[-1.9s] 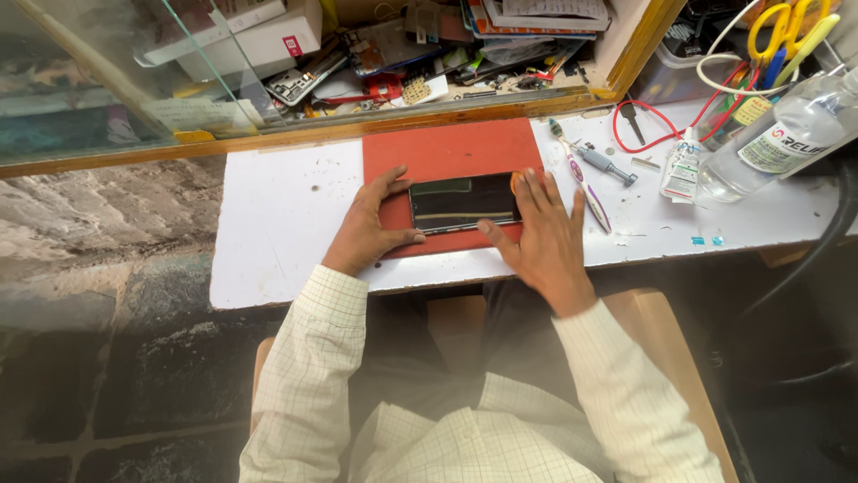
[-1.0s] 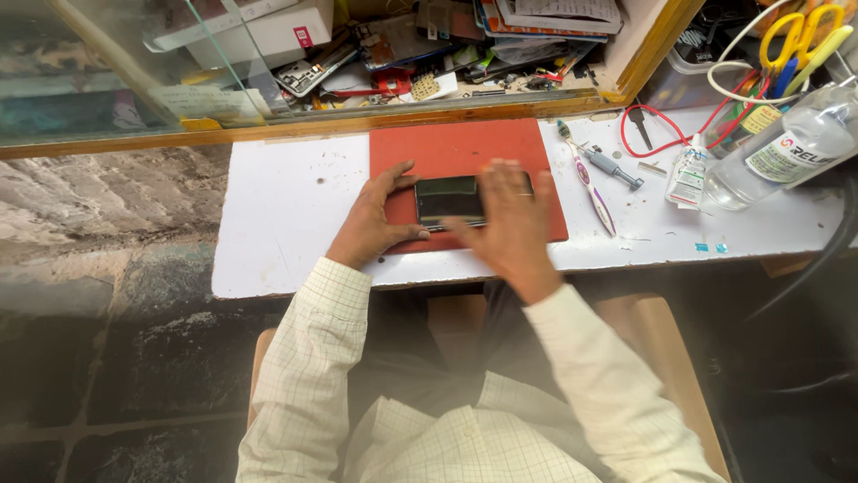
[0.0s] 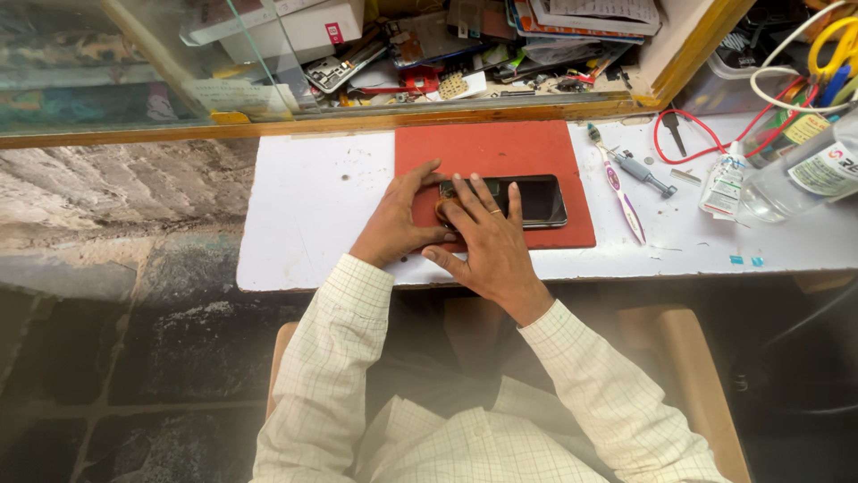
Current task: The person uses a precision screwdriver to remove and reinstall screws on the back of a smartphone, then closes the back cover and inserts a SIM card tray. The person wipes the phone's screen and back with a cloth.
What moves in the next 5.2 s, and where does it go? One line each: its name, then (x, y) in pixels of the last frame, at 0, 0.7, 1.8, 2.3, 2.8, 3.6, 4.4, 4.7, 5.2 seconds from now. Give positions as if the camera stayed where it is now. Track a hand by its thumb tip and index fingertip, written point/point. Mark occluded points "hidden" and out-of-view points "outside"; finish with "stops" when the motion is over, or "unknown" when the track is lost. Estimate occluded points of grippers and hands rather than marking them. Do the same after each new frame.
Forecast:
small orange cloth: (441, 211) (544, 192) (530, 185) (577, 191) hidden hidden hidden hidden hidden
left hand: (451, 238)/(435, 160) (456, 237)/(448, 171) (460, 233)/(445, 167) (457, 216)/(463, 182) (433, 227)/(444, 193) (440, 237)/(423, 173) (426, 240)/(415, 159) (438, 238)/(417, 161) (435, 233)/(431, 180)
right hand: (423, 251)/(445, 204) (511, 241)/(554, 186) (495, 244)/(531, 182) (561, 197)/(562, 172) (545, 222)/(536, 208) (430, 267)/(442, 203) (421, 222)/(454, 177) (480, 217)/(519, 173) (504, 262)/(489, 227)

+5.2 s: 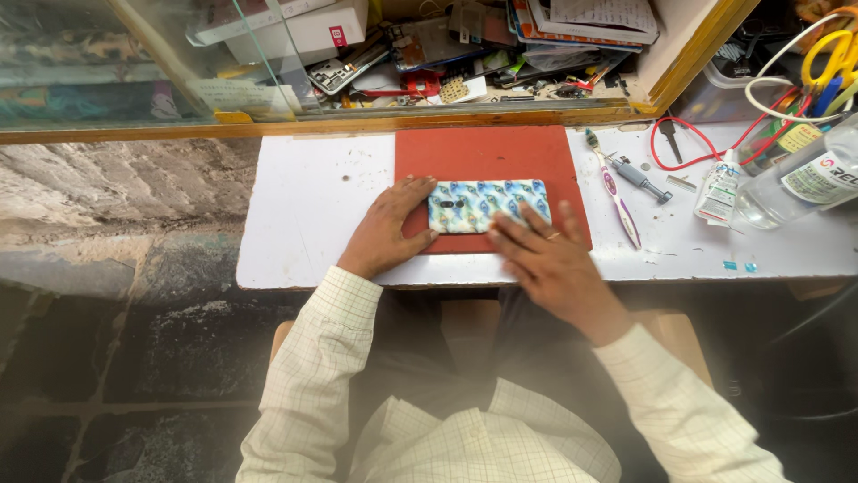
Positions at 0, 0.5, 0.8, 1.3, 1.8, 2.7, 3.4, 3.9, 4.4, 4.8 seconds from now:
smartphone with blue-green patterned back: (488, 207) (488, 203) (495, 182) (497, 150) (488, 155) (506, 150) (487, 154) (481, 157) (480, 156) (486, 160)
small orange cloth: hidden (574, 221) (675, 128) stops
left hand: (434, 234)/(432, 182) (442, 235)/(432, 181) (469, 186)/(452, 158) (491, 104)/(484, 70) (478, 116)/(468, 82) (502, 140)/(507, 128) (484, 141)/(493, 130) (450, 128)/(481, 119) (454, 122)/(466, 131) (460, 128)/(467, 127)
right hand: (502, 264)/(488, 229) (581, 236)/(579, 224) (535, 220)/(549, 151) (526, 141)/(482, 145) (527, 136)/(483, 129) (544, 133)/(511, 127) (527, 138)/(489, 135) (520, 141)/(485, 139) (520, 142)/(479, 145) (524, 140)/(485, 140)

